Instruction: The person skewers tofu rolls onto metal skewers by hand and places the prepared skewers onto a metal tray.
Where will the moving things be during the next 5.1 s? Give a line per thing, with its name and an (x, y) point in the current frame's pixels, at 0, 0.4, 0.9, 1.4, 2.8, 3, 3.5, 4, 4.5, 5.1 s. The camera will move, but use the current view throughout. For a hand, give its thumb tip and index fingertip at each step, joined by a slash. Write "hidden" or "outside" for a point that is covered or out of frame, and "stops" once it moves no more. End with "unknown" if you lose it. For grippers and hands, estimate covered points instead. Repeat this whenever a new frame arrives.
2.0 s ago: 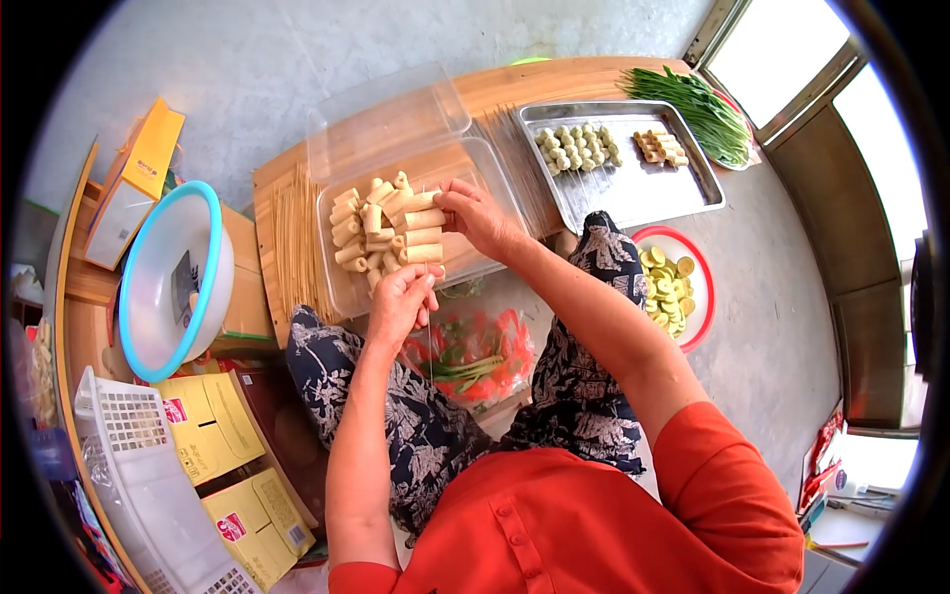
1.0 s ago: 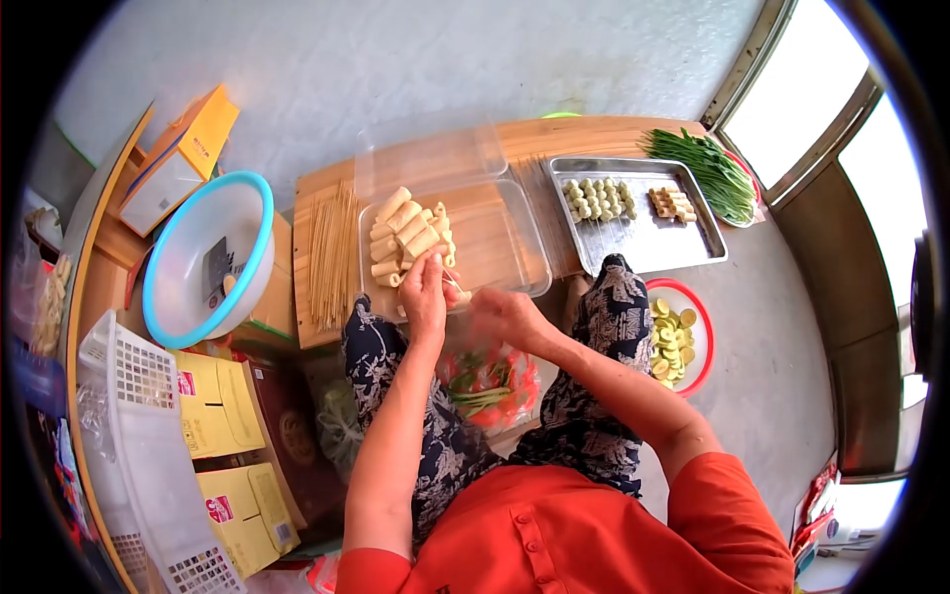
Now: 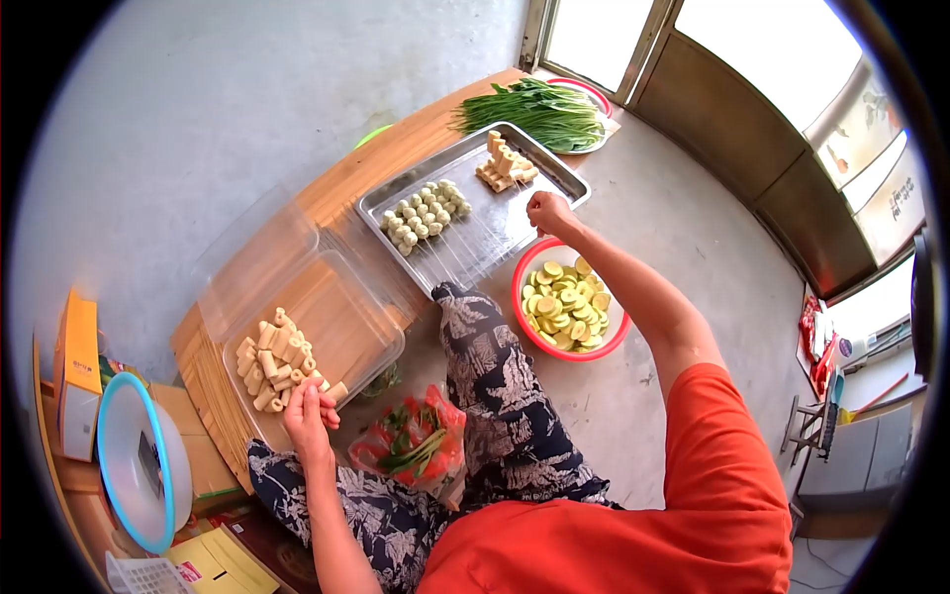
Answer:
metal skewer loaded with tofu rolls: (505, 157) (487, 180) (478, 185) (478, 180) (470, 187) stops
thin metal skewer: hidden hidden hidden hidden (367, 257) (371, 256) (296, 413) (266, 443) (269, 444) (316, 414)
beige tofu roll: hidden hidden hidden hidden hidden hidden hidden hidden (287, 343) (297, 314)
right hand: (531, 213)/(529, 214) (524, 219)/(520, 218) (524, 220)/(520, 218) (523, 218)/(520, 217) (394, 293)/(394, 288) (395, 290)/(395, 288) (329, 413)/(330, 409) (255, 365)/(251, 350) (305, 360)/(302, 357) (309, 309)/(301, 295)

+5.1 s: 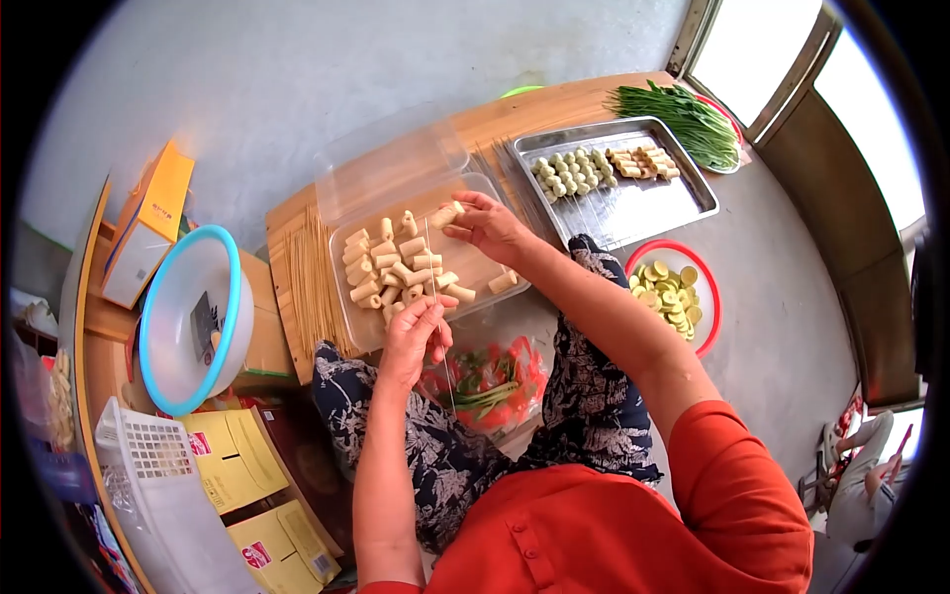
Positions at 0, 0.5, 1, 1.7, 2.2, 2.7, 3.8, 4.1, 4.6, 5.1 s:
beige tofu roll: (444, 215) (440, 211) (438, 214) (432, 236) (412, 261) (434, 264) (449, 271) (447, 269) (438, 271) (425, 274)
beige tofu roll: (503, 281) (503, 281) (503, 281) (503, 281) (499, 283) (458, 231) (445, 221) (443, 228) (434, 253) (419, 256)
right hand: (460, 214)/(455, 199) (454, 209)/(449, 198) (453, 214)/(448, 202) (446, 236)/(439, 224) (497, 269)/(493, 264) (461, 240)/(461, 237) (459, 221)/(449, 209) (455, 228)/(446, 214) (445, 252)/(430, 245) (474, 226)/(472, 216)

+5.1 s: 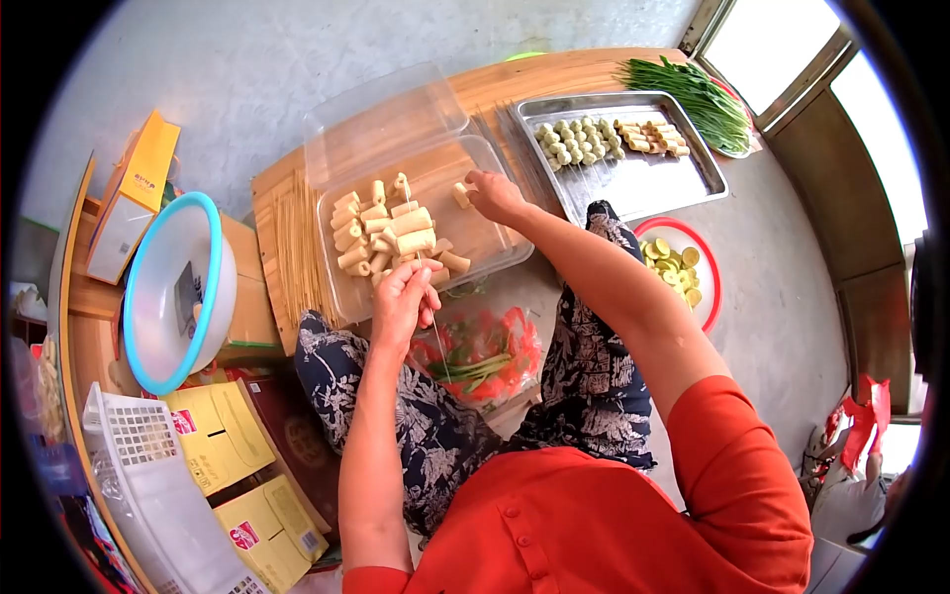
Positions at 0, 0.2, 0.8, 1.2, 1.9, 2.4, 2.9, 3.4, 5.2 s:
beige tofu roll: (417, 241) (416, 245) (434, 245) (439, 244) (435, 244) (431, 244) (428, 243) (402, 246) hidden
beige tofu roll: (411, 221) (411, 225) (428, 224) (434, 224) (432, 223) (428, 223) (424, 224) (396, 227) hidden
beige tofu roll: (462, 195) (466, 182) (433, 173) (433, 176) (429, 183) (427, 191) (419, 206) (389, 211) hidden
beige tofu roll: (454, 261) (454, 261) (454, 261) (454, 261) (454, 261) (454, 261) (454, 261) (446, 257) (433, 191)
left hand: (426, 269)/(439, 270) (427, 273)/(440, 273) (439, 274)/(453, 276) stops
right hand: (472, 191)/(470, 180) (467, 192)/(467, 189) (439, 181)/(435, 170) (438, 185)/(433, 170) (437, 182)/(427, 171) (443, 182)/(429, 179) (445, 183)/(426, 192) (446, 261)/(455, 252) (449, 175)/(435, 180)

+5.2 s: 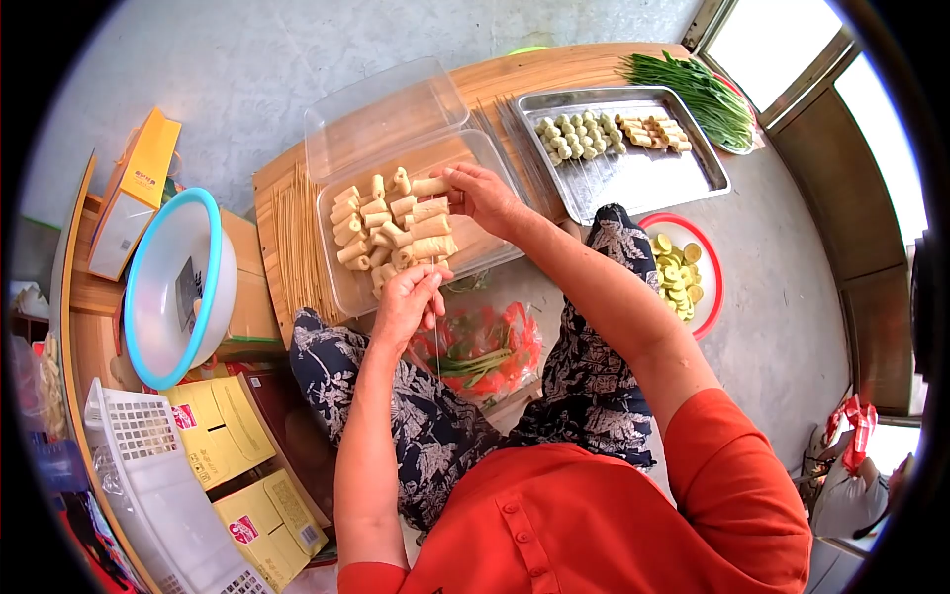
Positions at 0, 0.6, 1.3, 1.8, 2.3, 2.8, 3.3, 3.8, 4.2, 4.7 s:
thin metal skewer: hidden (432, 290) (429, 291) (392, 272) (418, 239) (633, 119) (660, 163) (651, 162) stops
beige tofu roll: hidden (429, 248) (424, 249) (370, 237) (403, 194) (616, 80) (641, 138) stops
beige tofu roll: hidden (428, 229) (421, 232) (361, 220) (393, 179) (610, 67) (637, 132) stops
beige tofu roll: hidden (426, 212) (418, 215) (351, 206) (383, 167) (608, 54) (636, 124) stops
beige tofu roll: (430, 186) (425, 196) (416, 200) (343, 191) (375, 156) (604, 44) (630, 118) stops
right hand: (447, 169)/(433, 175) (442, 183)/(434, 185) (440, 182)/(431, 189) (422, 311)/(421, 309) (460, 282)/(453, 281) (639, 160)/(633, 159) (677, 185)/(674, 185) (648, 158)/(647, 147) (505, 172)/(500, 170) (400, 254)/(389, 248)

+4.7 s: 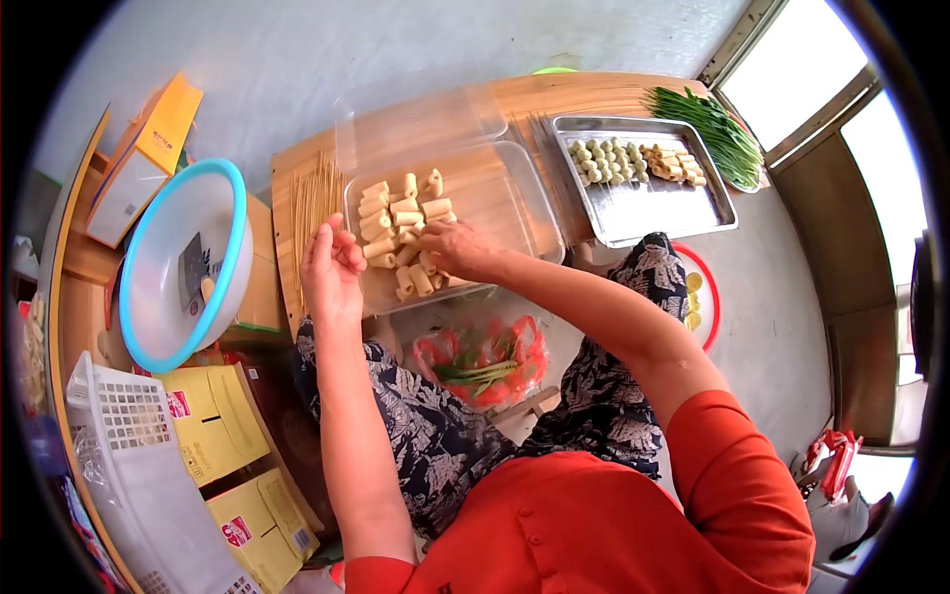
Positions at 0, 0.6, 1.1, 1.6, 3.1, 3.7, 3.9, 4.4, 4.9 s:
thin metal skewer: hidden hidden (555, 180) (554, 187) (396, 282) (458, 279) (481, 282) (489, 278) (492, 277)
beige tofu roll: hidden hidden hidden hidden (450, 231) (499, 171) (491, 173) stops
left hand: (323, 226)/(337, 219) (333, 229)/(348, 222) (384, 219)/(398, 217) (395, 225)/(407, 223) (371, 241)/(385, 235) (457, 246)/(472, 248) (484, 254)/(497, 258) (492, 254)/(505, 258) (494, 253)/(508, 257)
right hand: (436, 255)/(423, 248) (548, 186)/(545, 183) (559, 226)/(563, 226) (563, 224)/(563, 229) (450, 249)/(445, 241) (501, 179)/(495, 170) stops

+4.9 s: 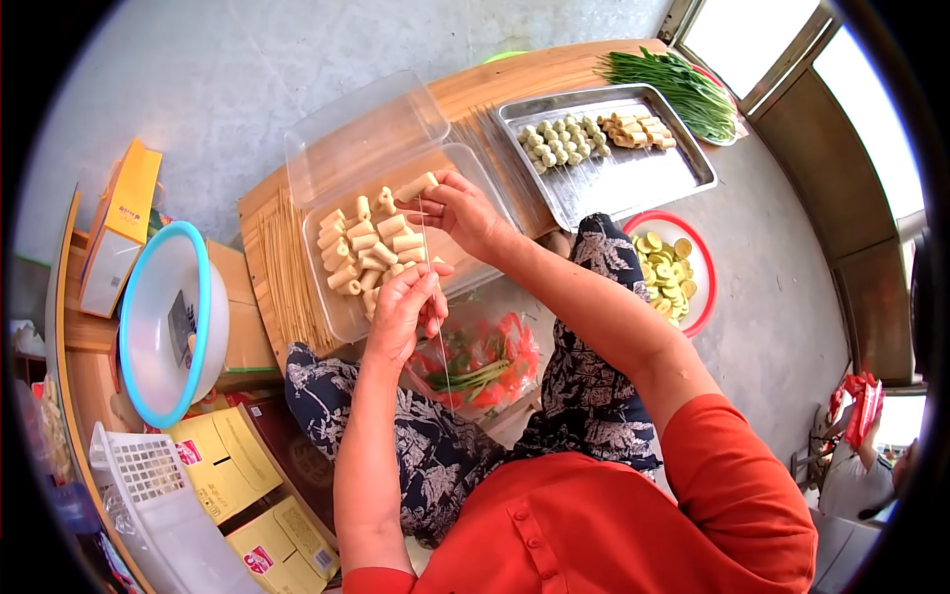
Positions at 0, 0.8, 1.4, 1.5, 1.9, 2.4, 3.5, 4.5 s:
thin metal skewer: (433, 297) (440, 294) (429, 297) (424, 300) (395, 307) (387, 315) (428, 303) (428, 305)
beige tofu roll: (416, 187) (421, 183) (412, 194) (404, 212) (374, 254) (368, 265) (421, 253) (421, 254)
beige tofu roll: hidden hidden hidden hidden hidden (408, 241) (417, 187) (415, 190)
left hand: (431, 272)/(449, 273) (437, 269)/(454, 269) (426, 267)/(444, 268) (419, 266)/(436, 264) (383, 273)/(399, 271) (379, 282)/(394, 279) (428, 273)/(443, 274) (427, 275)/(443, 277)
right hand: (429, 187)/(423, 182) (443, 174)/(421, 178) (432, 187)/(416, 192) (426, 199)/(408, 207) (424, 230)/(429, 229) (411, 247)/(413, 238) (424, 191)/(419, 180) (430, 182)/(419, 176)

